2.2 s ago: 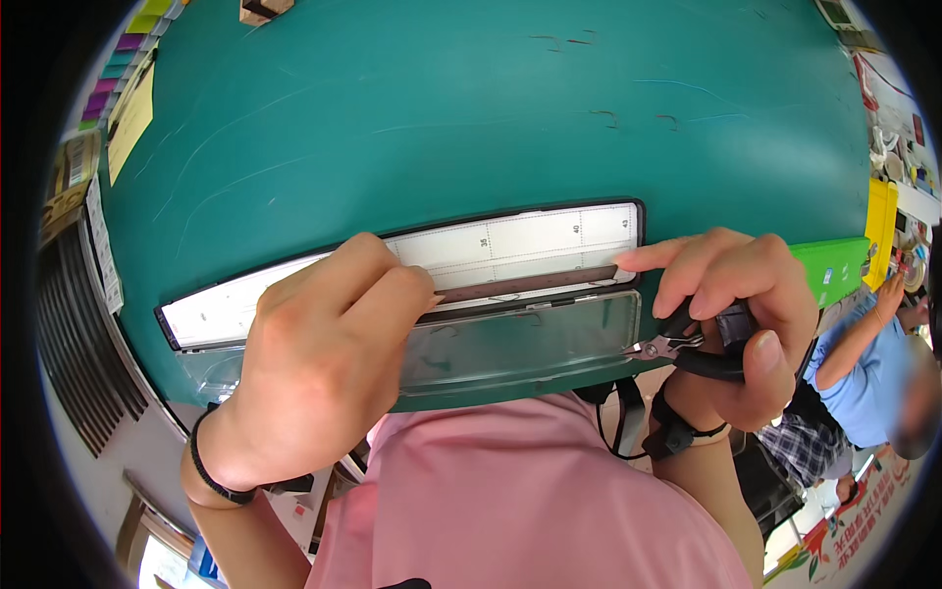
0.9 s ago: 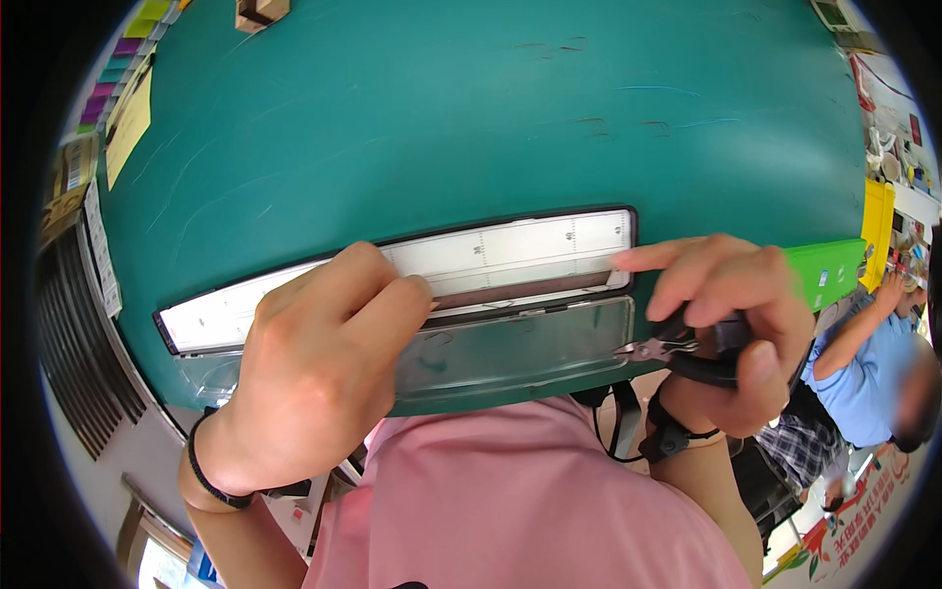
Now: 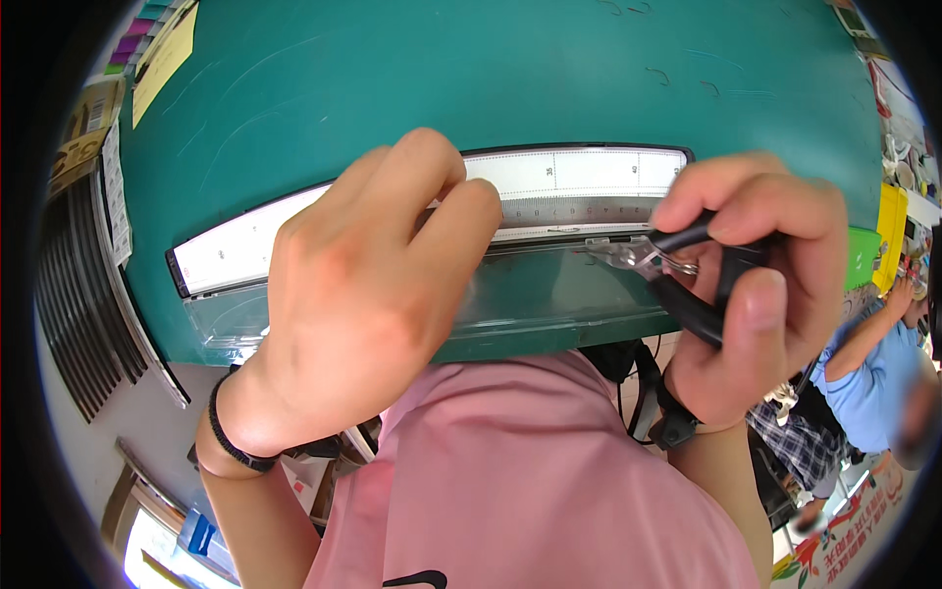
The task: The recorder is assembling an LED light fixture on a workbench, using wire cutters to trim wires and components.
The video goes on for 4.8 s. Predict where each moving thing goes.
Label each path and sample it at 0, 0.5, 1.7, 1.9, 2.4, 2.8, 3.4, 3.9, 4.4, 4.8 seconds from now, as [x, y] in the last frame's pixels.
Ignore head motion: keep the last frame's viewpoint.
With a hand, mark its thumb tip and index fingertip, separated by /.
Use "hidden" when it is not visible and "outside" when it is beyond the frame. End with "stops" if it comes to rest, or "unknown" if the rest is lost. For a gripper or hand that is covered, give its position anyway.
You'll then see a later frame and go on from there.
black-handled wire cutters: [680, 268] [656, 259] [657, 259] [659, 256] [662, 255] [662, 256] [649, 262] [651, 262] [693, 285] [744, 287]
steel ruler: [515, 212] [510, 208] [513, 207] [514, 207] [513, 207] [514, 208] [503, 209] [499, 209] [503, 214] [534, 213]
left hand: [449, 228]/[459, 219] [467, 264]/[537, 223] [466, 268]/[537, 227] [466, 268]/[537, 219] [461, 267]/[546, 219] [462, 269]/[546, 221] [463, 253]/[523, 213] [469, 246]/[520, 211] [444, 239]/[475, 196] [456, 230]/[485, 213]
right hand: [774, 292]/[727, 203] [739, 279]/[708, 209] [738, 273]/[699, 209] [746, 251]/[702, 210] [758, 245]/[710, 211] [754, 251]/[709, 216] [720, 262]/[684, 234] [731, 273]/[691, 225] [797, 362]/[752, 247] [841, 286]/[777, 240]

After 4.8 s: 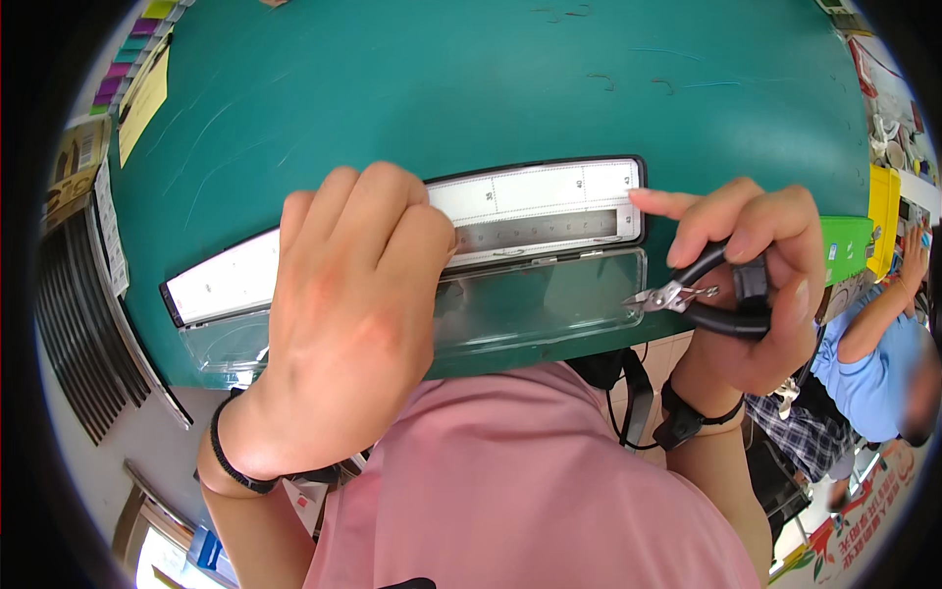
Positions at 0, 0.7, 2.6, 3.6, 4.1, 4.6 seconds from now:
black-handled wire cutters: [696, 296] [676, 296] stops
left hand: [407, 258]/[427, 242] [421, 276]/[435, 240] unknown
right hand: [808, 288]/[734, 241] [765, 348]/[702, 274] [766, 353]/[707, 280] [765, 321]/[712, 268] [761, 330]/[708, 272] [760, 344]/[702, 274]

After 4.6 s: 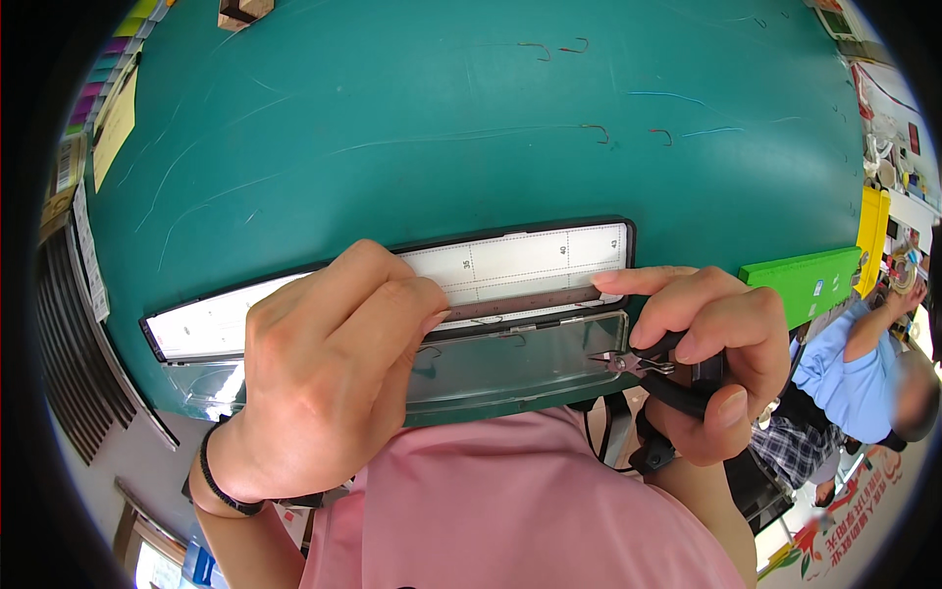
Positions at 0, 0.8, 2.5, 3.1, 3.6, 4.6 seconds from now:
black-handled wire cutters: [659, 367] [711, 361] [676, 348] [667, 361] [670, 358] [698, 370]
steel ruler: [471, 309] [468, 295] [535, 274] [512, 280] [508, 279] [444, 299]
right hand: [732, 432]/[685, 344] [781, 395]/[767, 286] [750, 341]/[707, 308] [734, 378]/[697, 328] [736, 391]/[699, 327] [815, 389]/[754, 320]

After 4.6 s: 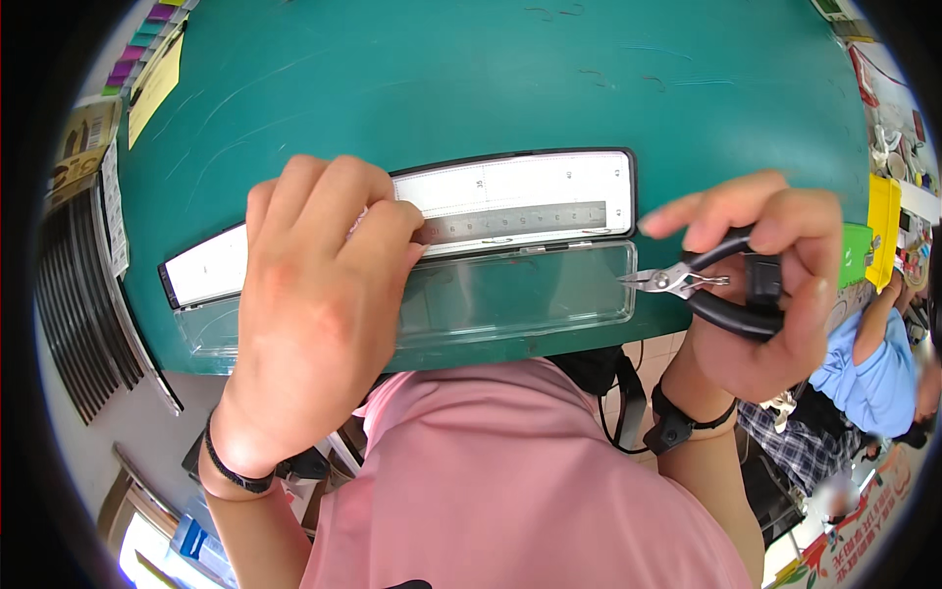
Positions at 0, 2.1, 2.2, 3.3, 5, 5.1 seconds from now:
black-handled wire cutters: [706, 281] [670, 279] [670, 279] [667, 280] [663, 274] [664, 273]
left hand: [388, 250]/[402, 221] [391, 265]/[393, 249] [392, 264]/[394, 248] stops
right hand: [832, 288]/[756, 228] [758, 337]/[708, 265] [758, 337]/[708, 265] [763, 305]/[711, 255] [777, 309]/[701, 250] [777, 306]/[701, 248]

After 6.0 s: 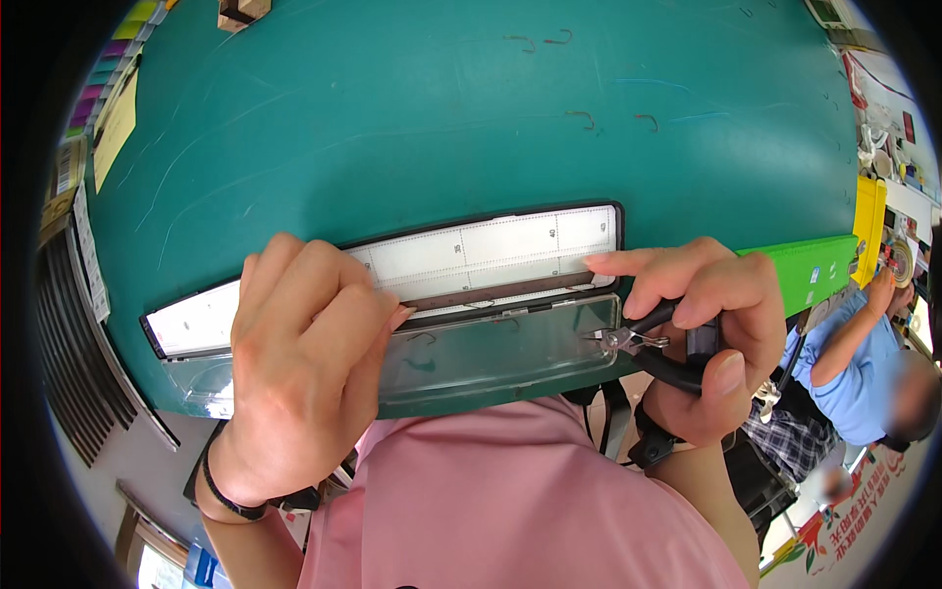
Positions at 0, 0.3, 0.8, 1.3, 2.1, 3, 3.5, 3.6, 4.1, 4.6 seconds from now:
black-handled wire cutters: [652, 340] [696, 357] [687, 318] [671, 336] [681, 316] [669, 328] [660, 330] [660, 332] [697, 321] [709, 280]
steel ruler: [439, 300] [438, 292] [428, 281] [512, 276] [523, 271] [500, 278] [496, 276] [497, 277] [426, 291] [429, 289]
left hand: [376, 318]/[375, 319] [364, 304]/[367, 299] [363, 292]/[368, 287] [468, 315]/[547, 273] [471, 313]/[558, 267] [482, 303]/[541, 263] [481, 303]/[534, 260] [482, 302]/[537, 263] [370, 303]/[383, 280] [382, 287]/[384, 279]
right hand: [732, 391]/[685, 309] [800, 411]/[746, 323] [778, 334]/[729, 240] [737, 378]/[713, 274] [775, 314]/[720, 258] [748, 354]/[701, 280] [734, 366]/[696, 292] [725, 373]/[690, 294] [798, 364]/[746, 259] [791, 290]/[754, 230]

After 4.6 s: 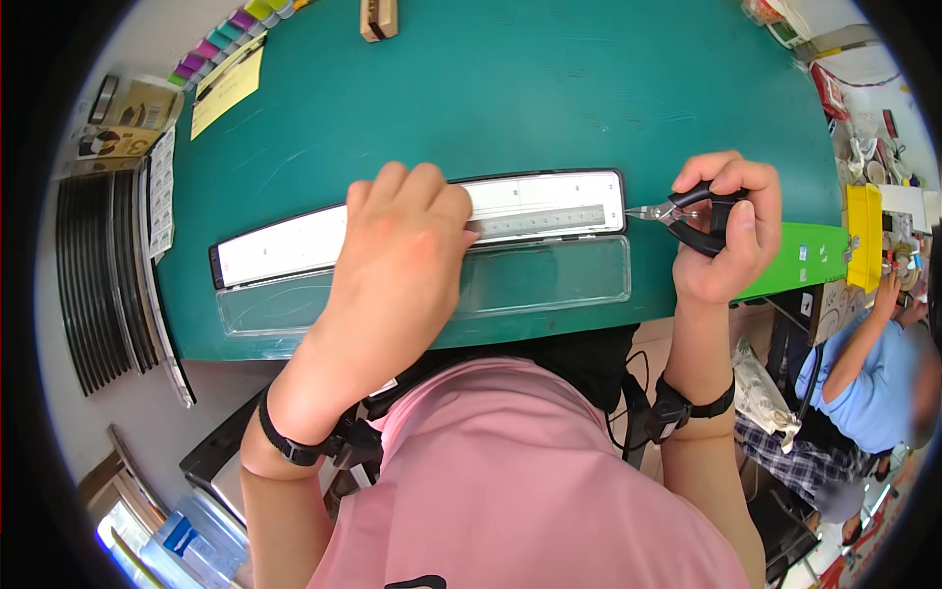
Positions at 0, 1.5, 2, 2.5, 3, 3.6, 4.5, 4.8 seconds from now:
black-handled wire cutters: [689, 215] [705, 217] [712, 217] [596, 239] [577, 230] [689, 238] [658, 228] [680, 228]
steel ruler: [493, 227] [335, 116] [238, 89] stops
left hand: [455, 231]/[460, 219] [288, 135]/[306, 107] [206, 107]/[212, 93] [466, 278]/[497, 235] [466, 265]/[496, 230] [471, 266]/[502, 221] [522, 256]/[567, 214] [516, 257]/[566, 207]
right hand: [746, 204]/[716, 179] [762, 211]/[733, 190] [766, 209]/[743, 189] [617, 238]/[619, 213] [620, 235]/[613, 224] [777, 249]/[736, 211] [710, 215]/[681, 204] [738, 229]/[705, 202]

